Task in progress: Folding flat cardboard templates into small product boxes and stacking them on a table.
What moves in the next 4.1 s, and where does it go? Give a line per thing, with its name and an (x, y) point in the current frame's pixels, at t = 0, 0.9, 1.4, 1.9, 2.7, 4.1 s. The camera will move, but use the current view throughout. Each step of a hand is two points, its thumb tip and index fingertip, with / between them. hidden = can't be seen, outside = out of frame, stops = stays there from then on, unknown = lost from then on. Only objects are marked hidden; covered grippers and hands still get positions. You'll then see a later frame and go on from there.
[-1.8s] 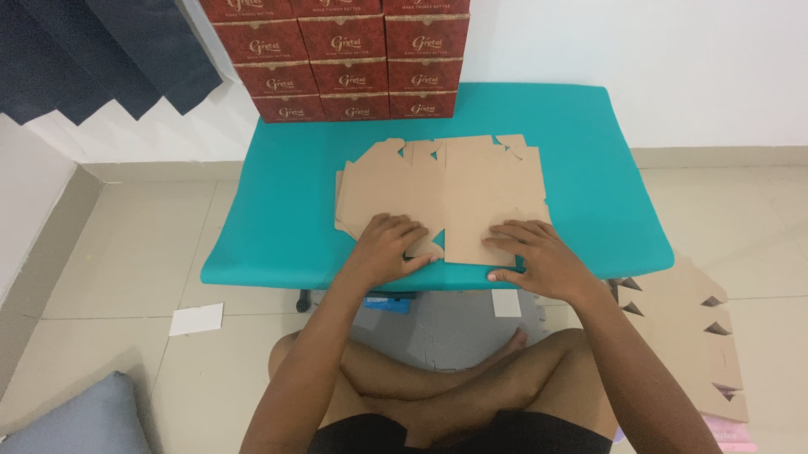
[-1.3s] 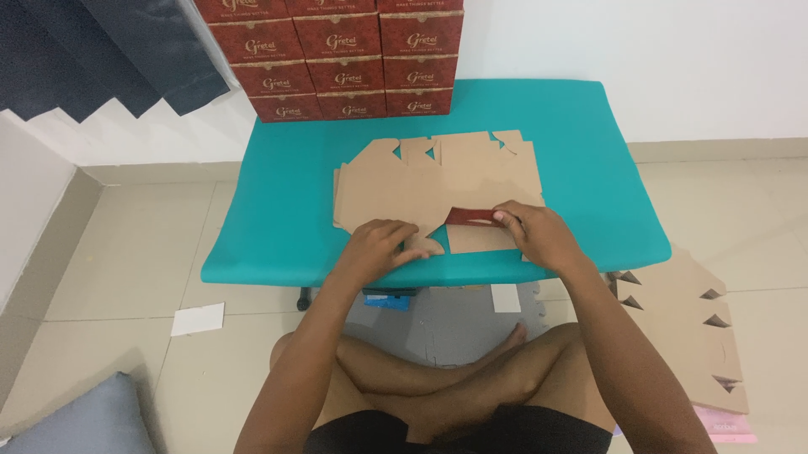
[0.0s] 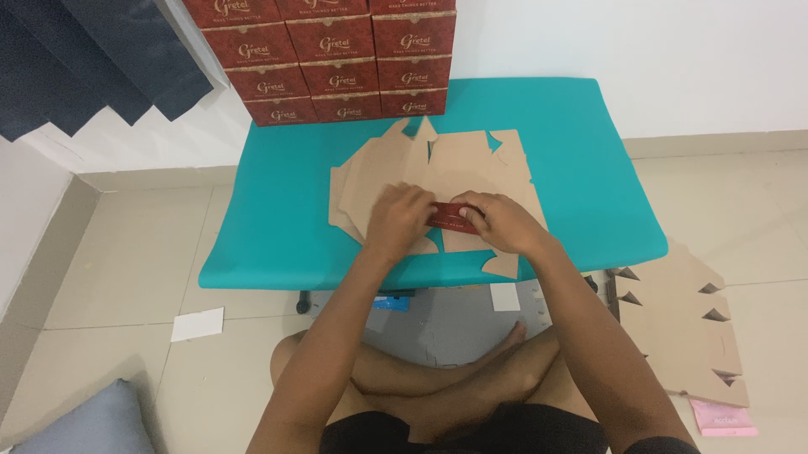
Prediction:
left hand: (432, 205)/(433, 200) (446, 211)/(441, 209) (429, 210)/(433, 208) (430, 209)/(436, 208) (431, 209)/(436, 207) (443, 211)/(452, 202)
right hand: (469, 209)/(456, 205) (472, 208)/(459, 207) (473, 207)/(459, 206) (522, 261)/(508, 216) (479, 200)/(472, 197) (483, 196)/(476, 199)

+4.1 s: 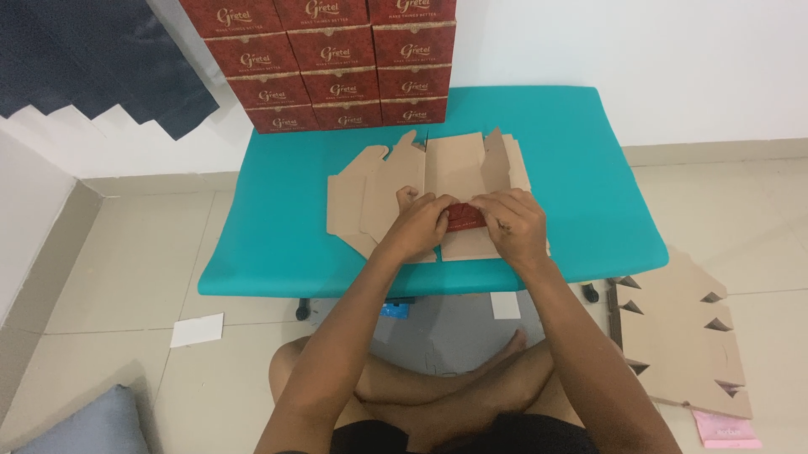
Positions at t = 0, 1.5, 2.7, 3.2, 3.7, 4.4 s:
left hand: (442, 216)/(452, 207) (427, 250)/(448, 236) (420, 210)/(422, 201) (426, 210)/(426, 201) (418, 202)/(416, 202) (424, 206)/(421, 206)
right hand: (481, 202)/(475, 205) (464, 212)/(454, 187) (448, 205)/(440, 206) (449, 205)/(433, 195) stops

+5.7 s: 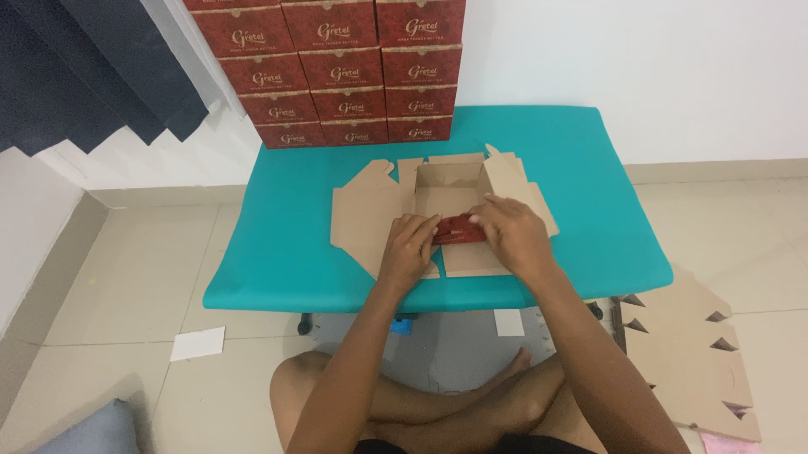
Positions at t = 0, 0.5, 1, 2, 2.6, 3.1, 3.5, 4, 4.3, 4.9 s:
cardboard box template with red printed sides: (457, 202) (451, 201) (438, 208) (448, 226) (450, 220) (449, 217) (448, 217) (446, 213) (449, 210) (483, 114)
left hand: (434, 229)/(442, 218) (436, 229)/(442, 217) (382, 202)/(370, 194) (411, 220)/(400, 201) (429, 248)/(397, 197) (423, 236)/(427, 222) (413, 216)/(394, 193) (421, 210)/(405, 189) (427, 207)/(407, 186) (458, 165)/(428, 141)
right hand: (481, 219)/(475, 215) (463, 229)/(458, 219) (517, 187)/(539, 176) (492, 215)/(490, 187) (485, 244)/(491, 193) (481, 233)/(470, 221) (495, 218)/(501, 191) (473, 209)/(486, 183) (474, 202)/(488, 178) (506, 105)/(519, 91)

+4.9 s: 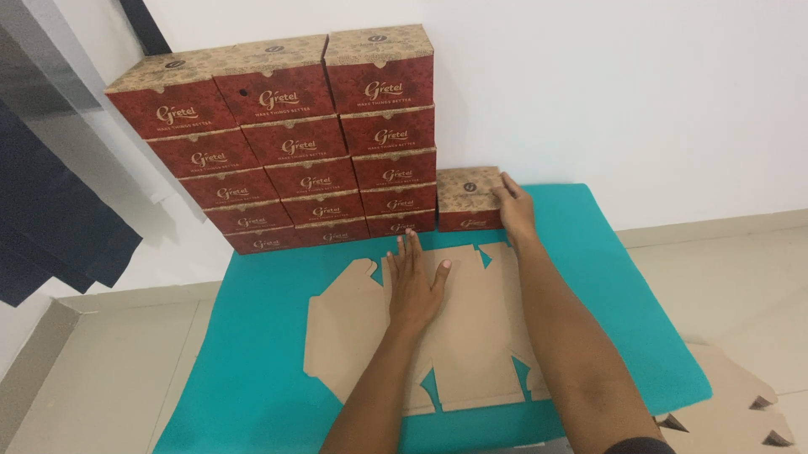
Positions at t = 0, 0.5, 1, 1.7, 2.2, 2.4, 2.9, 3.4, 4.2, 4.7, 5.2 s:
cardboard box template with red printed sides: (436, 328) (436, 328) (434, 325) (437, 317) (447, 313) (445, 311) (410, 324) (402, 327) (401, 304) (415, 315) (420, 317)
left hand: (445, 258)/(414, 232) (451, 260)/(423, 235) (343, 298)/(313, 286) (342, 296)/(323, 273) (388, 337)/(387, 297) (394, 331)/(388, 318) (332, 301)/(313, 320) (331, 306)/(308, 307) (416, 329)/(414, 321) (430, 319)/(439, 316) (437, 319)/(444, 315)
right hand: (493, 189)/(504, 173) (497, 174)/(512, 172) (533, 340)/(545, 309) (514, 300)/(527, 271) (537, 301)/(533, 273) (541, 297)/(539, 271) (525, 326)/(496, 285) (499, 340)/(477, 322) (505, 308)/(500, 302) (494, 315)/(496, 309) (484, 316)/(487, 312)

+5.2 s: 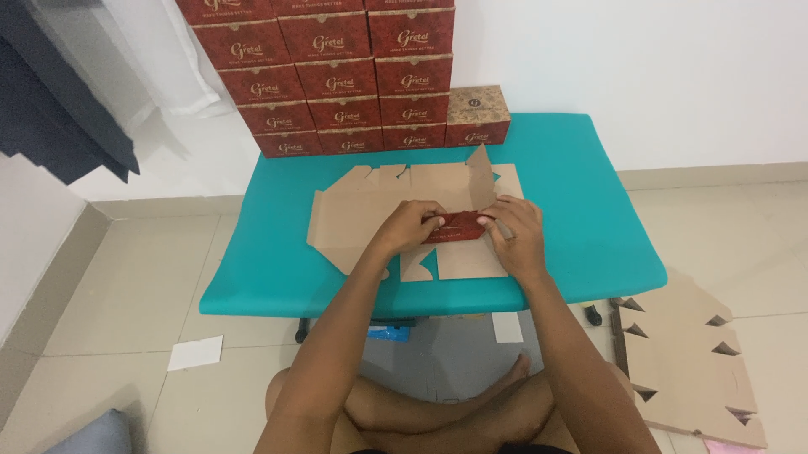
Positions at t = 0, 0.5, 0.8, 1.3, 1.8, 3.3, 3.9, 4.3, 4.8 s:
cardboard box template with red printed sides: (423, 208) (420, 207) (421, 211) (423, 209) (421, 207) (436, 204) (441, 202) (440, 208) (440, 211)
left hand: (437, 221)/(444, 219) (445, 229)/(451, 224) (380, 268)/(382, 222) (380, 268)/(383, 242) (386, 269)/(386, 253) (431, 221)/(427, 220) (434, 233)/(441, 234) (384, 197)/(393, 185) (441, 269)/(451, 261)
right hand: (479, 216)/(482, 213) (467, 228)/(460, 218) (472, 222)/(469, 214) (474, 219)/(470, 216) (473, 217)/(467, 212) (473, 220)/(469, 218) (495, 212)/(480, 203) (522, 201)/(515, 180) (491, 222)/(476, 221)

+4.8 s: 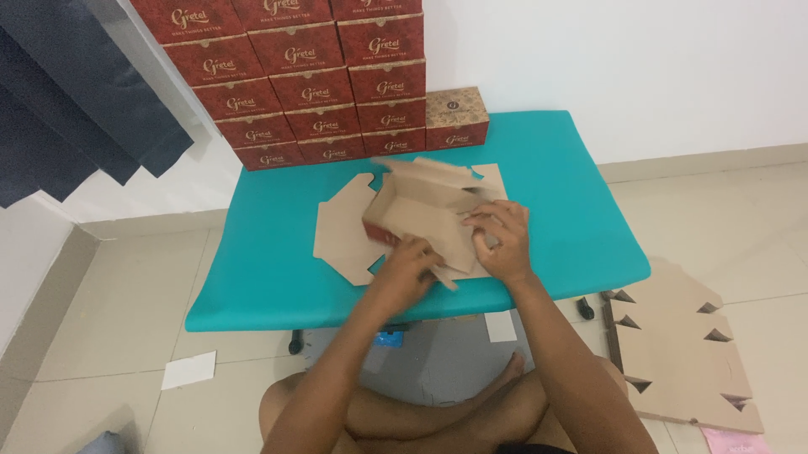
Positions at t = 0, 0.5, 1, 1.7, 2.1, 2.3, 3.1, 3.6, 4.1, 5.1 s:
cardboard box template with red printed sides: (427, 217) (412, 203) (419, 203) (421, 207) (422, 214) (417, 222) (421, 222) (421, 217) (414, 213) (412, 211)
left hand: (431, 275)/(441, 265) (388, 240)/(373, 237) (396, 251)/(393, 229) (394, 257)/(403, 234) (396, 240)/(392, 234) (392, 237)/(386, 231) (395, 241)/(399, 225) (397, 243)/(400, 228) (396, 243)/(397, 235) (399, 242)/(400, 236)
right hand: (478, 225)/(463, 224) (454, 230)/(443, 224) (449, 231)/(443, 231) (439, 218)/(436, 216) (435, 232)/(430, 232) (425, 232)/(419, 236) (461, 246)/(426, 230) (435, 235)/(432, 229) (428, 250)/(405, 223) (441, 241)/(417, 225)

